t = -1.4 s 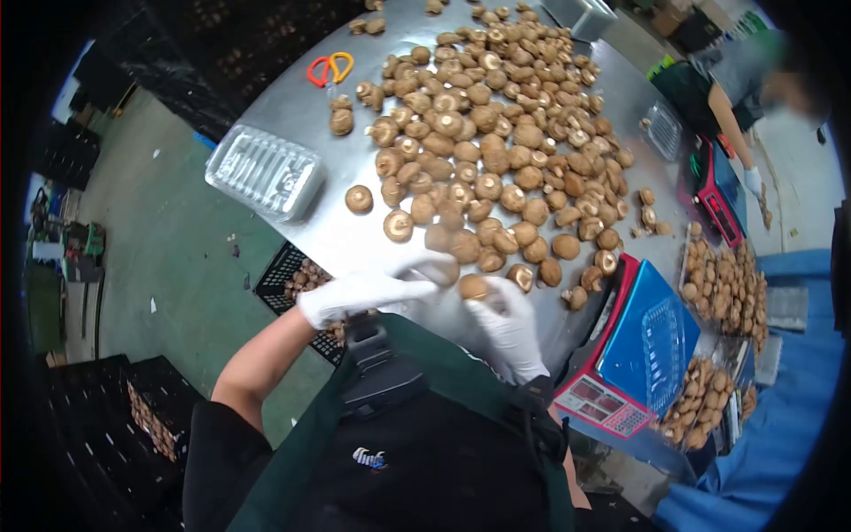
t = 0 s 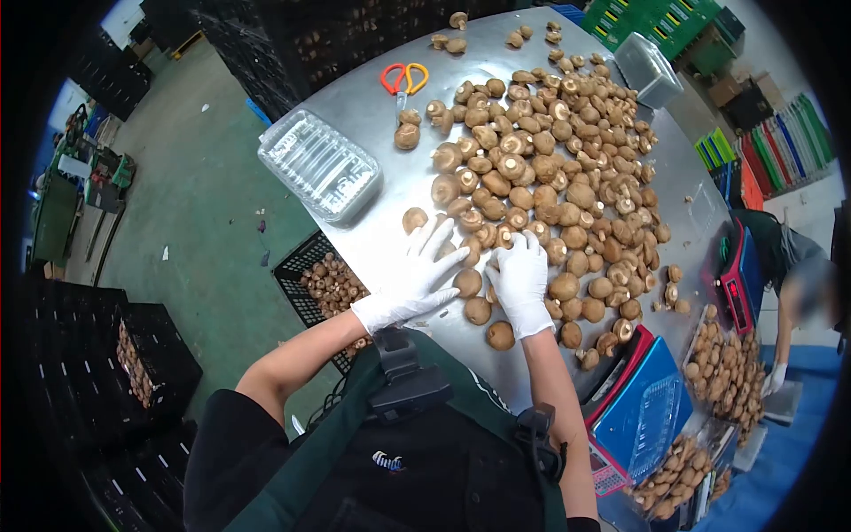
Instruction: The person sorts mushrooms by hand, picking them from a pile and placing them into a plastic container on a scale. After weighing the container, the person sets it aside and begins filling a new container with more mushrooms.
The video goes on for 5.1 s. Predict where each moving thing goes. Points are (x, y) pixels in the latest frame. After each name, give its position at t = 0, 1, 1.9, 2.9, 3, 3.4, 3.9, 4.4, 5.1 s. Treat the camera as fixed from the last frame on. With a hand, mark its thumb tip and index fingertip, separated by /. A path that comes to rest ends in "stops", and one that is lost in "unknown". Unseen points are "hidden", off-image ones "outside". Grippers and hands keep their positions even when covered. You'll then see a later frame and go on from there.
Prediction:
round brown shiitake mushroom: (500, 335) (500, 335) (500, 335) (500, 335) (500, 335) (500, 335) (500, 335) (445, 345) hidden
large brown shiitake mushroom: (445, 189) (453, 181) (504, 252) (504, 299) stops
left hand: (455, 287)/(460, 247) (435, 176)/(449, 172) (506, 254)/(514, 230) (446, 228)/(445, 188) (447, 248)/(450, 202) (442, 276)/(462, 223) (438, 271)/(456, 221) (454, 335)/(466, 327) (441, 258)/(451, 214)
right hand: (492, 270)/(499, 260) (474, 256)/(484, 222) (539, 238)/(478, 244) (490, 294)/(508, 256) (493, 303)/(512, 264) (491, 341)/(528, 297) (494, 352)/(518, 323) (439, 353)/(453, 323) (454, 312)/(472, 266)

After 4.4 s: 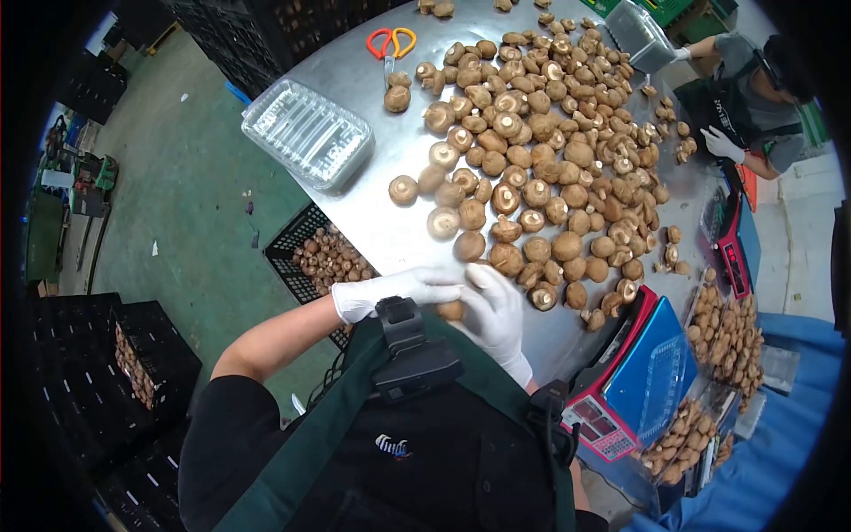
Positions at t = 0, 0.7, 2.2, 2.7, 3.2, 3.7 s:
left hand: (460, 299)/(472, 290) (441, 219)/(449, 172) (425, 208)/(424, 167) (439, 223)/(446, 187) (466, 233)/(489, 199) (460, 226)/(479, 190)
right hand: (444, 319)/(458, 285) (456, 275)/(472, 227) (447, 191)/(459, 160) (551, 220)/(539, 194) (495, 214)/(508, 183) (512, 230)/(519, 192)

